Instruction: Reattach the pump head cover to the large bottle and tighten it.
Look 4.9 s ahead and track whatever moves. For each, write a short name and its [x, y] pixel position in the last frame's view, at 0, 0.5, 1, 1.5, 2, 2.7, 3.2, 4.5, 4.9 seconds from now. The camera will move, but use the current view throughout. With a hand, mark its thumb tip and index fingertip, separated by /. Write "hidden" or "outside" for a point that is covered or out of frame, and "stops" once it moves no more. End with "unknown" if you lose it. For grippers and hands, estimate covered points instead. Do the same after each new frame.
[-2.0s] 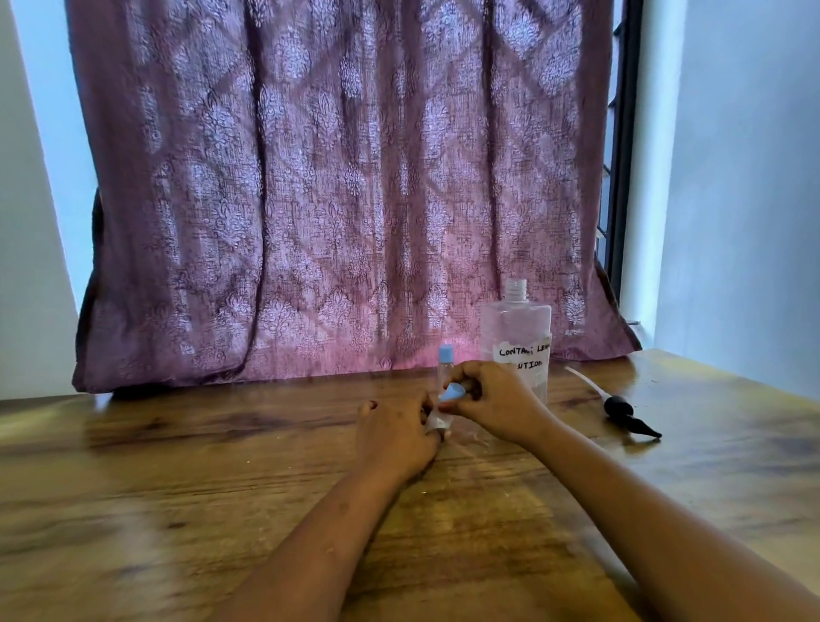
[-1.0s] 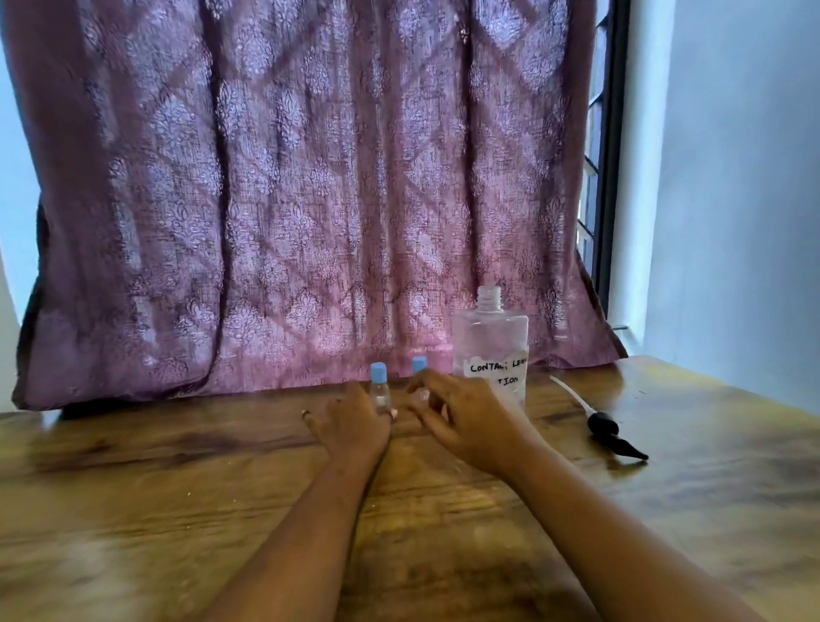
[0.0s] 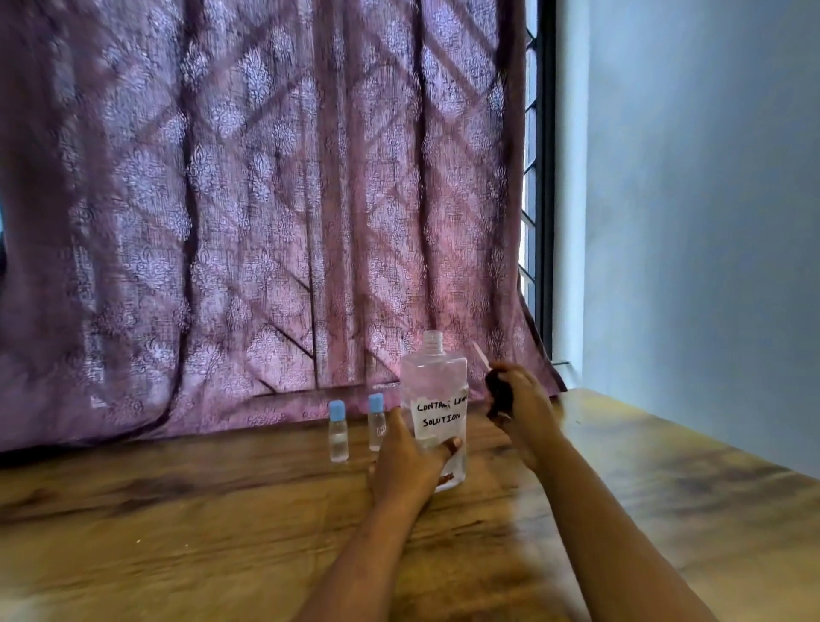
large clear contact lens solution bottle: [434, 412] [425, 407] [412, 404] [422, 408] [430, 408] [424, 407] [432, 407] [438, 414] [445, 419]
black pump head with white tube: [498, 386] [511, 346] [620, 327] [592, 321] [503, 348] [645, 330] [649, 329] [458, 346] [451, 337]
left hand: [460, 438]/[419, 413] [442, 444]/[391, 406] [427, 442]/[375, 404] [430, 447]/[379, 397] [444, 449]/[389, 398] [434, 446]/[383, 396] [438, 447]/[385, 392] [456, 451]/[406, 400] [475, 457]/[425, 406]
right hand: [500, 378]/[487, 371] [490, 358]/[503, 325] [610, 312]/[593, 318] [574, 301]/[579, 297] [477, 341]/[481, 348] [626, 310]/[607, 313] [631, 307]/[616, 310] [434, 363]/[457, 336] [445, 348]/[452, 314]

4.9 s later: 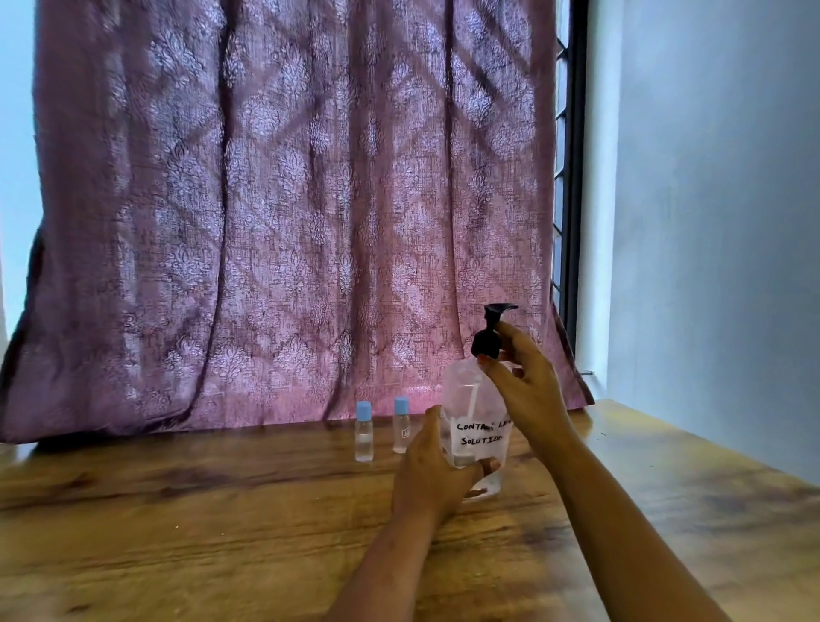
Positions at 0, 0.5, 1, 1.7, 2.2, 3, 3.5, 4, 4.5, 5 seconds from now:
large clear contact lens solution bottle: [475, 423] [487, 430] [490, 431] [488, 430] [490, 430] [490, 431] [490, 431] [490, 432] [495, 433] [503, 435]
black pump head with white tube: [487, 341] [500, 343] [494, 342] [490, 341] [495, 341] [495, 342] [496, 343] [495, 343] [503, 345] [524, 350]
left hand: [505, 462]/[454, 410] [515, 465]/[467, 411] [519, 466]/[470, 408] [516, 466]/[471, 412] [517, 467]/[472, 414] [516, 470]/[473, 413] [519, 469]/[474, 412] [516, 468]/[474, 415] [524, 469]/[478, 411] [530, 476]/[490, 415]
right hand: [478, 353]/[485, 319] [469, 355]/[495, 323] [474, 357]/[498, 330] [477, 352]/[499, 328] [480, 350]/[499, 328] [482, 346]/[499, 332] [481, 350]/[499, 328] [484, 348]/[490, 320] [475, 350]/[502, 327] [485, 347]/[514, 335]

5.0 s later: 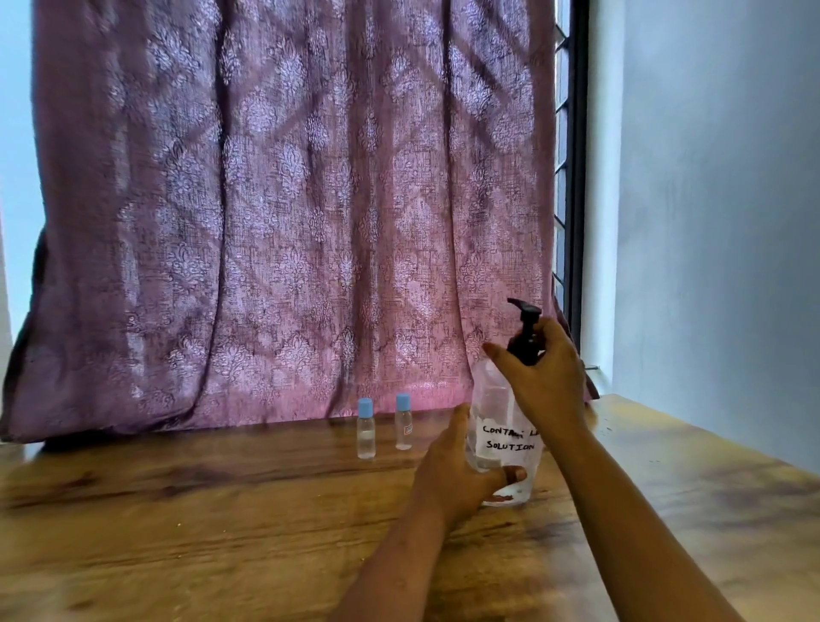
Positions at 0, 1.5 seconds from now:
black pump head with white tube: [524, 344] [499, 334]
left hand: [532, 472]/[491, 411] [484, 488]/[455, 418]
right hand: [484, 342]/[514, 329] [476, 341]/[494, 325]

